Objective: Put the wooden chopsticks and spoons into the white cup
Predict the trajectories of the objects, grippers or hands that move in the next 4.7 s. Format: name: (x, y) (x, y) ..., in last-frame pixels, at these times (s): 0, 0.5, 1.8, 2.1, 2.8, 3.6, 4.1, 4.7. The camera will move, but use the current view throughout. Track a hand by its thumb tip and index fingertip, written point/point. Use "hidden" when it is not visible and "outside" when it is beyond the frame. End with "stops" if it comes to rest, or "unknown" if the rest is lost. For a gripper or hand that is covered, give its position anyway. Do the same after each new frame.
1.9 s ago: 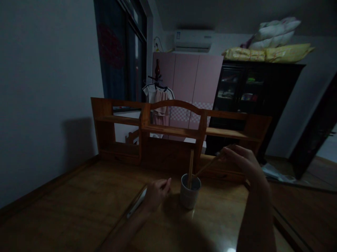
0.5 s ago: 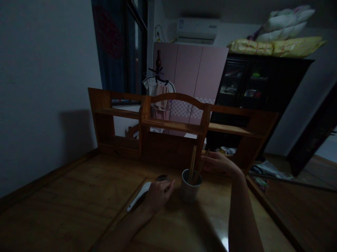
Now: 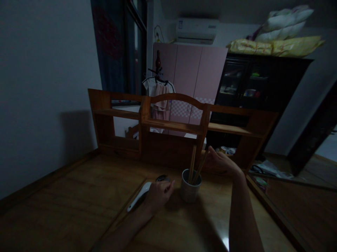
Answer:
light wooden chopsticks: (200, 169) (199, 170) (193, 175) stops
dark wooden chopsticks: (132, 197) (132, 197) (132, 197) (132, 197) (134, 179) (132, 175) (179, 194) (171, 181)
left hand: (174, 183)/(170, 193) (175, 183)/(171, 194) (152, 182)/(155, 183) (159, 189)/(157, 190) (133, 183)/(135, 182) (134, 180)/(135, 178) (179, 180)/(180, 180) (172, 187)/(175, 192)
right hand: (209, 148)/(205, 161) (203, 157)/(204, 161) (242, 136)/(231, 142) (245, 137)/(233, 143) (248, 137)/(235, 145) (243, 135)/(230, 143) (178, 167)/(175, 161) (177, 164)/(176, 161)

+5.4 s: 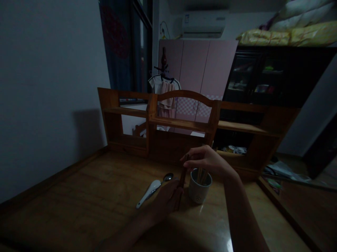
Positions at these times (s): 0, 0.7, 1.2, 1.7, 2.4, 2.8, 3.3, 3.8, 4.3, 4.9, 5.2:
dark wooden chopsticks: (182, 183) (184, 181) (184, 181) (183, 181) (185, 179) (185, 179) (188, 178) stops
left hand: (180, 189)/(184, 185) (184, 191)/(188, 186) (185, 193)/(189, 185) (187, 195)/(190, 185) (185, 197)/(182, 197) (185, 197)/(184, 197) (186, 198)/(185, 204) (187, 199)/(182, 204) (187, 197)/(183, 203) stops
right hand: (185, 166)/(183, 162) (188, 165)/(187, 163) (189, 165)/(188, 163) (188, 163)/(188, 163) (189, 164)/(190, 162) (189, 163)/(192, 160) (190, 163)/(191, 163) (190, 166)/(192, 164) (192, 161)/(190, 160) (192, 159)/(191, 160) (192, 158)/(192, 159)

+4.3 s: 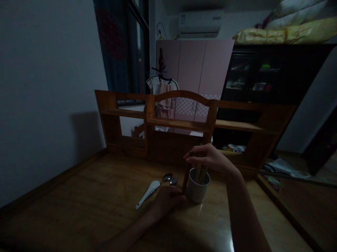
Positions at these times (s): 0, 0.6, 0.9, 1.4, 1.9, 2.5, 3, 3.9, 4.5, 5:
dark wooden chopsticks: (186, 178) (186, 176) (186, 176) (186, 175) (186, 176) (186, 176) (186, 175) (184, 176) (190, 172) (223, 161)
left hand: (185, 197)/(181, 203) (184, 196)/(183, 198) (183, 196)/(182, 201) (184, 197)/(179, 204) (184, 198)/(180, 205) (184, 198)/(180, 204) (184, 198)/(180, 204) (183, 199)/(182, 202) (185, 196)/(187, 194) (180, 186)/(183, 195)
right hand: (188, 160)/(186, 160) (188, 159)/(188, 159) (188, 158)/(188, 159) (188, 158)/(189, 159) (188, 158)/(190, 160) (187, 160)/(188, 163) (187, 160)/(186, 161) (182, 164)/(184, 165) (193, 154)/(194, 157) (247, 145)/(245, 146)

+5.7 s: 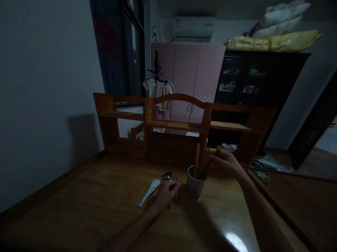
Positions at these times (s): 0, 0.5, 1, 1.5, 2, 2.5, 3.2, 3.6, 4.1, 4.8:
large metal spoon: (160, 183) (160, 183) (160, 183) (160, 183) (160, 183) (160, 183) (160, 183) (164, 176) (165, 167) (175, 170)
left hand: (180, 182)/(181, 191) (180, 183)/(181, 191) (180, 182)/(182, 191) (180, 182)/(182, 190) (181, 183)/(182, 191) (180, 182)/(182, 190) (165, 176)/(164, 175) (163, 176)/(163, 179) (165, 168)/(167, 170) (172, 175)/(173, 176)
right hand: (210, 156)/(211, 159) (211, 159)/(211, 163) (210, 164)/(208, 167) (206, 168)/(206, 168) (208, 169)/(207, 169) (215, 163)/(215, 161) (175, 208)/(176, 212) (177, 196)/(181, 204) (176, 196)/(181, 204) (181, 188)/(184, 174)

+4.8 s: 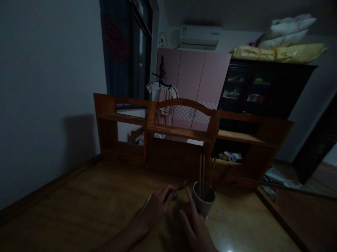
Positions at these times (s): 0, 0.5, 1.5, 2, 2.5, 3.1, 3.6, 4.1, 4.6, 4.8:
large metal spoon: (177, 189) (181, 203) (185, 210) stops
left hand: (173, 193)/(175, 195) (176, 201)/(178, 203) (177, 204)/(182, 203) (177, 204)/(183, 202) (178, 205)/(183, 203) (172, 203)/(184, 196) (171, 201)/(180, 201) (174, 198)/(180, 196) (176, 202)/(180, 200) (176, 202)/(180, 200)
right hand: (184, 214)/(188, 193) (189, 207)/(189, 193) (187, 215)/(192, 194) (187, 214)/(190, 196) (184, 215)/(187, 201) (184, 216)/(186, 201) stops

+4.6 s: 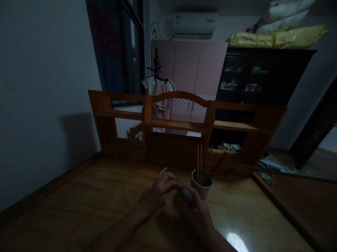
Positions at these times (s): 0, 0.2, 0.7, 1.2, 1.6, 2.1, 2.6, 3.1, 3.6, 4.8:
large metal spoon: (180, 189) (181, 189) (181, 189) (188, 184) (215, 155) (201, 167) (198, 174) (199, 176) hidden hidden
slender metal spoon: hidden hidden hidden (163, 192) (163, 192) (163, 192) (163, 192) (163, 192) (163, 192) (167, 185)
left hand: (175, 187)/(179, 185) (176, 188)/(179, 185) (177, 187)/(179, 186) (168, 178)/(174, 177) (168, 178)/(175, 179) (169, 179)/(175, 184) (169, 179)/(175, 185) (168, 180)/(175, 186) (170, 181)/(175, 180) (169, 186)/(177, 174)
right hand: (183, 200)/(183, 187) (183, 200)/(183, 187) (183, 199)/(184, 187) (194, 191)/(197, 177) (218, 155)/(217, 146) (194, 164)/(195, 159) (189, 172)/(194, 168) (191, 176)/(197, 172) (202, 149)/(207, 150) (178, 208)/(180, 214)

